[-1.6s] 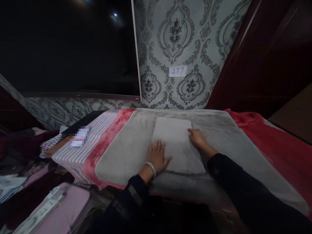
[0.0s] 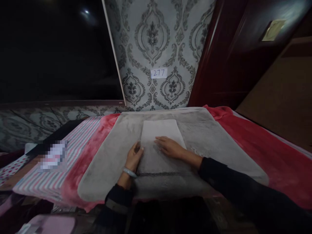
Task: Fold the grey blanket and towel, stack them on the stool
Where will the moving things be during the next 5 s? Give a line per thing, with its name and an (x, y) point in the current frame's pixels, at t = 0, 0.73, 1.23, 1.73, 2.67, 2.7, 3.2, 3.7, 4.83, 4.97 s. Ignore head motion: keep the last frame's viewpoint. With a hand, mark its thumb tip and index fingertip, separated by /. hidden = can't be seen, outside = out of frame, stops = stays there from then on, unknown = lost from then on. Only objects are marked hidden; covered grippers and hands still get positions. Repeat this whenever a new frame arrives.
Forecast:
small grey towel: (163, 146) (161, 146) (162, 133) (162, 150) (164, 148) (164, 148) (163, 151) (165, 150) (151, 150) (150, 150)
left hand: (144, 147)/(141, 142) (147, 129)/(147, 128) unknown
right hand: (160, 149)/(153, 142) (167, 168)/(157, 153) (167, 143)/(156, 129) (134, 178)/(132, 162) (204, 156)/(199, 146) (211, 153)/(207, 144) (215, 147)/(212, 142) (204, 135)/(198, 131) (179, 141)/(177, 138) (179, 140)/(177, 138)

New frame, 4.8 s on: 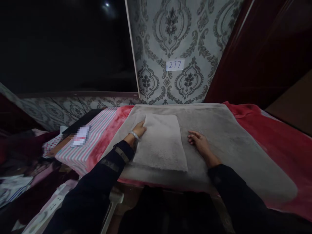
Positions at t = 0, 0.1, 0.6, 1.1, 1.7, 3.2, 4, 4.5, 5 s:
right hand: (190, 135)/(188, 133) (190, 135)/(188, 133) (191, 135)/(189, 133) (191, 136)/(189, 133) (158, 142)/(151, 136) (145, 120)/(145, 115) (144, 122)/(143, 117) (136, 128)/(133, 124) (140, 123)/(138, 117)

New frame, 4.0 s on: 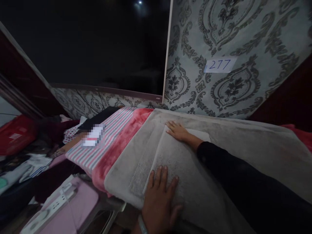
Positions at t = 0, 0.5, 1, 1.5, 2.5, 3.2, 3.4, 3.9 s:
left hand: (177, 206)/(179, 178) (161, 190)/(163, 168) (160, 184)/(161, 166) (207, 226)/(210, 196) outside/(228, 207) (163, 205)/(169, 185) (156, 200)/(161, 179) (182, 212)/(185, 188)
right hand: (165, 132)/(163, 124) (153, 137)/(150, 131) (160, 133)/(158, 125) (187, 152)/(181, 140) (193, 154)/(189, 141) (218, 203)/(215, 177) (229, 213)/(220, 183) (231, 220)/(215, 200)

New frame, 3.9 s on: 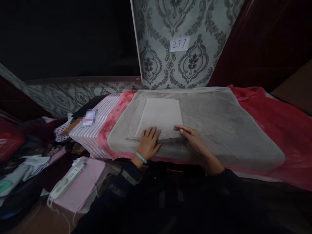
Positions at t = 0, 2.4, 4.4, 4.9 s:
small grey towel: (159, 119) (168, 126) (169, 117) (169, 117)
right hand: (179, 130)/(174, 128) (194, 123)/(194, 120) (195, 130)/(194, 125) (197, 128)/(196, 126)

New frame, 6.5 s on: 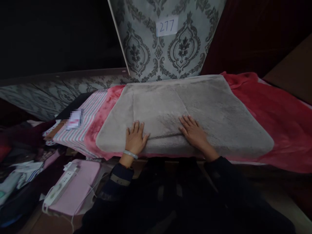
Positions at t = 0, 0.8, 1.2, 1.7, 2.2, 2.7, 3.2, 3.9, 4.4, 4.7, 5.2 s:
left hand: (148, 133)/(143, 123) (173, 146)/(172, 131) (165, 132)/(163, 121) (155, 130)/(150, 120) (157, 135)/(153, 123) (132, 129)/(132, 125) (139, 132)/(134, 125) (150, 129)/(153, 119) (144, 110)/(143, 102) (140, 102)/(138, 101) (156, 105)/(152, 99)
right hand: (180, 127)/(178, 119) (172, 123)/(167, 116) (169, 133)/(163, 123) (181, 125)/(176, 117) (181, 127)/(179, 120) (196, 123)/(196, 118) (192, 126)/(191, 119) (149, 142)/(144, 133) (146, 148)/(139, 135) (146, 146)/(139, 133) (163, 105)/(160, 100)

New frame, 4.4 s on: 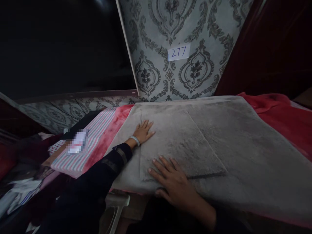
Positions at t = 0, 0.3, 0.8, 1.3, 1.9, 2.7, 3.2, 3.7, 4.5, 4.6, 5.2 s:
left hand: (154, 133)/(153, 124) (150, 125)/(147, 122) (168, 129)/(163, 121) (153, 122)/(150, 118) (160, 121)/(156, 116) (158, 152)/(160, 140) (175, 163)/(173, 147) (170, 175)/(168, 158) (167, 176)/(166, 159) (168, 177)/(166, 159) (159, 177)/(160, 164)
right hand: (157, 191)/(148, 170) (158, 190)/(149, 169) (176, 130)/(172, 123) (177, 123)/(173, 118) (175, 119)/(173, 114) (197, 152)/(190, 141) (199, 163)/(193, 148) (205, 179)/(200, 160) (185, 188)/(174, 169) (191, 194)/(179, 173) (219, 173)/(213, 156)

